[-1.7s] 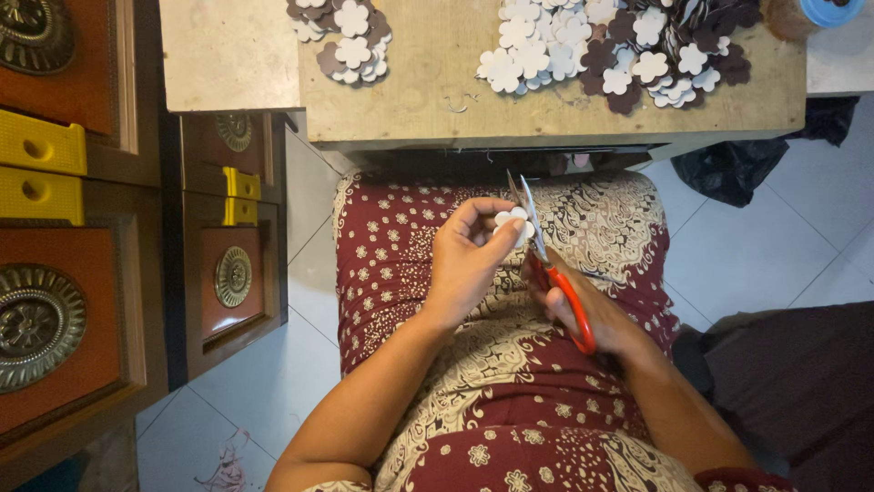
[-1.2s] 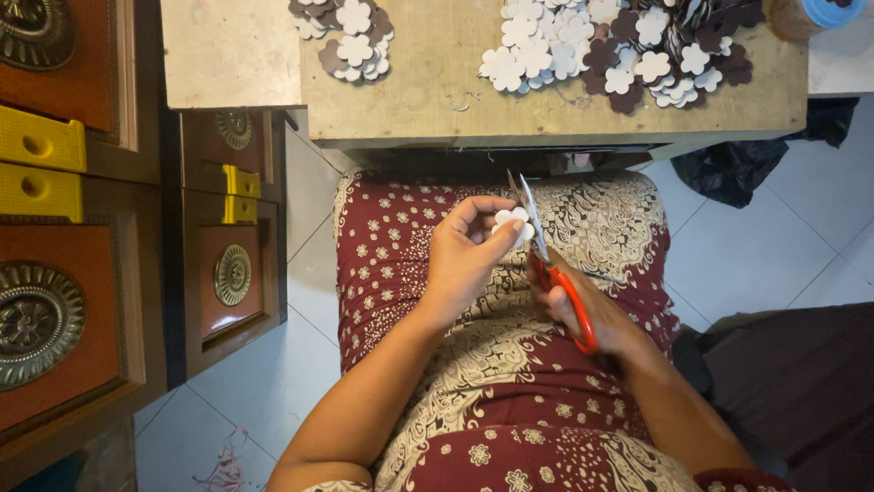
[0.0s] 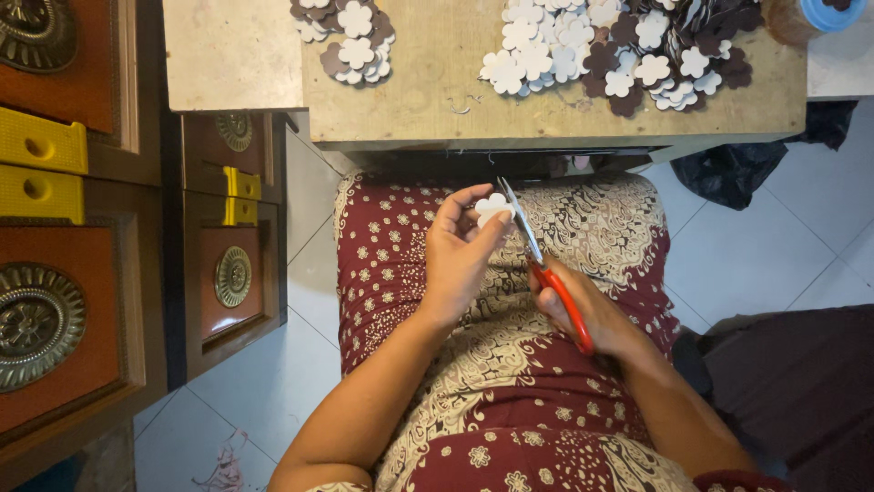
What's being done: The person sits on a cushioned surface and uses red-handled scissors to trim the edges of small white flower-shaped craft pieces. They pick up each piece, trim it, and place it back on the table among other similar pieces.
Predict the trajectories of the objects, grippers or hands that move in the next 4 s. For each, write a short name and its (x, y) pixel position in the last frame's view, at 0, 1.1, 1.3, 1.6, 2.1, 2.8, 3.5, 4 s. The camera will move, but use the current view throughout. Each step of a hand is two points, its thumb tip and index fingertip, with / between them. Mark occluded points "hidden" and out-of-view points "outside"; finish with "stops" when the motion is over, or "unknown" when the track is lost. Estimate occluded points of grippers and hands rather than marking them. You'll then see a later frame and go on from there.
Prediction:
white and brown flower cutout: (494, 212) (496, 211) (495, 210) (494, 208) (493, 208) (539, 222) (518, 226) (531, 230)
left hand: (503, 219)/(488, 191) (499, 218)/(486, 191) (495, 216)/(482, 190) (487, 210)/(474, 186) (484, 207)/(472, 184) (528, 227)/(518, 220) (511, 220)/(508, 204) (524, 226)/(519, 214)
right hand: (550, 294)/(538, 295) (549, 295)/(541, 297) (548, 294)/(538, 298) (544, 301)/(541, 299) (541, 294)/(541, 301) (564, 292)/(524, 272) (559, 304)/(523, 271) (560, 302)/(525, 261)

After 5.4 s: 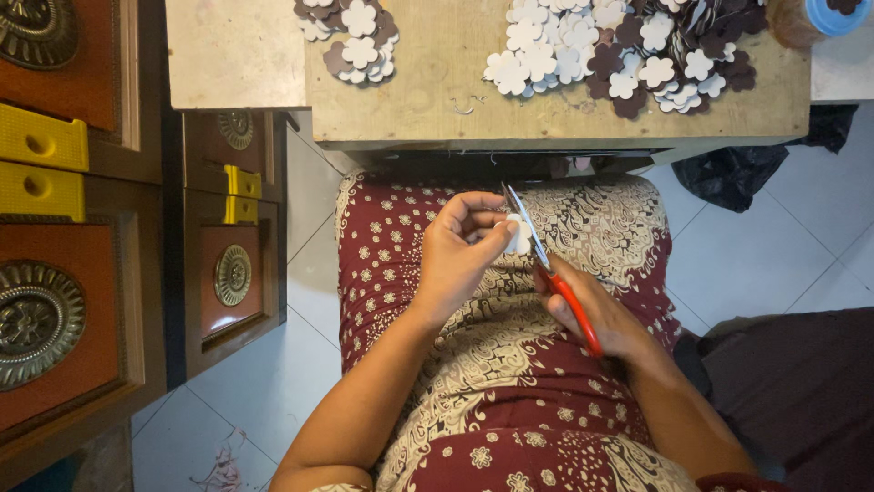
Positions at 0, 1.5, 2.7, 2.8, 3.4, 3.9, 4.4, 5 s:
red-handled scissors: (548, 271) (546, 238) (538, 256) (540, 258) (538, 262) stops
white and brown flower cutout: (516, 234) hidden (357, 51) stops
left hand: (510, 227)/(500, 201) (453, 44)/(432, 7) (497, 206)/(496, 184) (501, 212)/(500, 190) (498, 216)/(492, 199) (496, 217)/(491, 202) (493, 216)/(490, 203) (498, 218)/(486, 187)
right hand: (556, 304)/(541, 293) (544, 249)/(533, 265) (546, 287)/(520, 257) (544, 287)/(522, 259) (547, 293)/(517, 271) (543, 287)/(525, 281) (539, 292)/(535, 287) (544, 291)/(525, 284)

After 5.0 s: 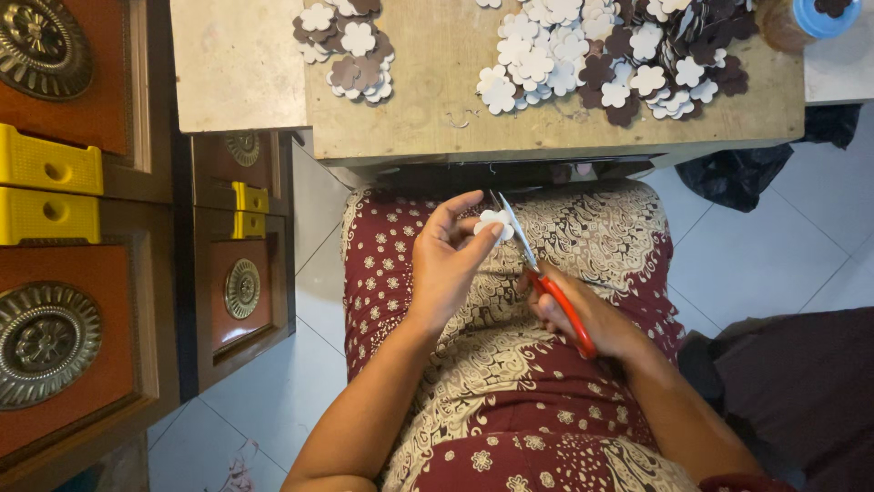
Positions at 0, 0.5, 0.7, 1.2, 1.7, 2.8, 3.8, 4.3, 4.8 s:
red-handled scissors: (538, 275) (535, 278) (529, 278) (493, 246) (505, 267) (530, 274) (538, 270) stops
white flower cutout: (493, 227) (492, 226) (487, 221) (437, 203) (467, 206) (496, 222) (510, 228) (516, 230) (519, 232)
left hand: (496, 229)/(483, 198) (490, 229)/(475, 198) (484, 223)/(468, 195) (437, 210)/(427, 190) (462, 213)/(456, 188) (494, 225)/(488, 202) (507, 228)/(493, 215) (516, 233)/(509, 216) (518, 236)/(511, 229)
right hand: (543, 299)/(526, 292) (538, 302)/(524, 296) (519, 301)/(517, 285) (480, 280)/(516, 243) (502, 291)/(499, 265) (534, 305)/(515, 283) (548, 302)/(515, 289) (552, 305)/(520, 274) (546, 309)/(519, 262)

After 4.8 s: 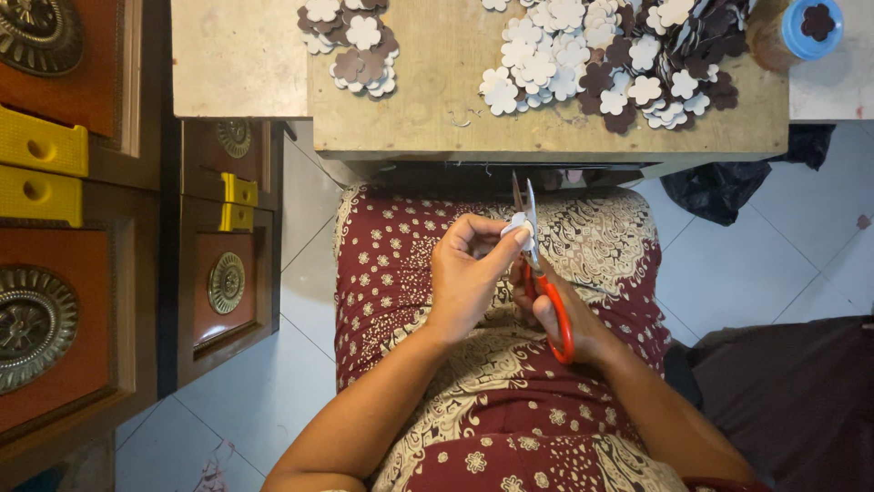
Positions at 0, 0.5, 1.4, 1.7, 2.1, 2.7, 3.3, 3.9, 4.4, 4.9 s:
white flower cutout: (518, 231) (520, 230) (511, 238) (505, 235) (498, 233) (493, 231) (487, 229) (480, 222) stops
left hand: (518, 234)/(510, 228) (520, 235)/(510, 242) (514, 235)/(512, 223) (507, 235)/(505, 219) (500, 228)/(500, 214) (500, 228)/(496, 211) (496, 227)/(486, 206) (484, 221)/(479, 202) (487, 226)/(476, 194) (490, 230)/(474, 198)
right hand: (543, 307)/(515, 262) (540, 301)/(514, 268) (543, 308)/(515, 262) (543, 305)/(515, 257) (541, 302)/(519, 290) (538, 305)/(514, 279) (542, 302)/(525, 296) (542, 290)/(525, 296) (532, 291)/(513, 285) (531, 300)/(513, 289)

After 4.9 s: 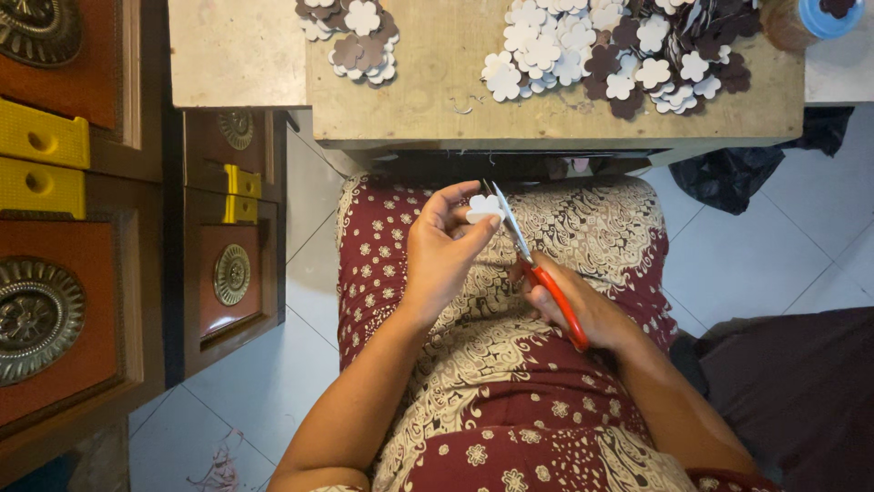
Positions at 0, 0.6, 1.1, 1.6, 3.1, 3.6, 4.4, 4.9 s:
white flower cutout: (485, 210) (487, 211) (485, 210) (482, 213) (494, 218) (494, 217) (514, 221) (508, 218)
left hand: (493, 219)/(476, 187) (495, 220)/(482, 190) (494, 220)/(481, 192) (489, 223)/(477, 196) (496, 225)/(486, 210) (493, 218)/(485, 205) (513, 226)/(508, 222) (507, 223)/(505, 215)
right hand: (533, 290)/(516, 279) (539, 287)/(524, 286) (536, 290)/(526, 288) (533, 289)/(537, 293) (537, 293)/(523, 275) (538, 294)/(530, 286) (551, 291)/(523, 257) (544, 289)/(532, 278)

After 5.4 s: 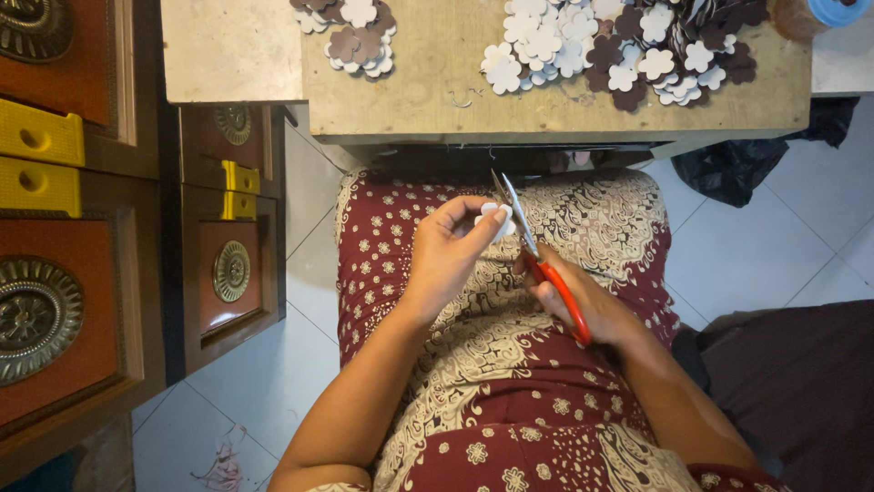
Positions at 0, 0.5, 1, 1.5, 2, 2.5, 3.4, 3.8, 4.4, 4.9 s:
white flower cutout: (497, 220) (496, 224) (493, 225) (484, 221) (480, 205) (493, 209) (487, 207) (487, 205) (503, 215) (504, 223)
left hand: (498, 214)/(503, 209) (499, 219)/(500, 217) (498, 218)/(497, 219) (491, 216)/(490, 212) (490, 213)/(484, 190) (498, 219)/(486, 200) (488, 214)/(481, 196) (486, 213)/(479, 198) (503, 220)/(497, 202) (497, 213)/(492, 204)
right hand: (544, 290)/(521, 272) (540, 292)/(523, 266) (541, 292)/(531, 282) (539, 292)/(534, 281) (537, 286)/(522, 274) (539, 287)/(523, 269) (538, 293)/(540, 289) (546, 287)/(529, 285) (546, 286)/(522, 270) (545, 289)/(522, 270)

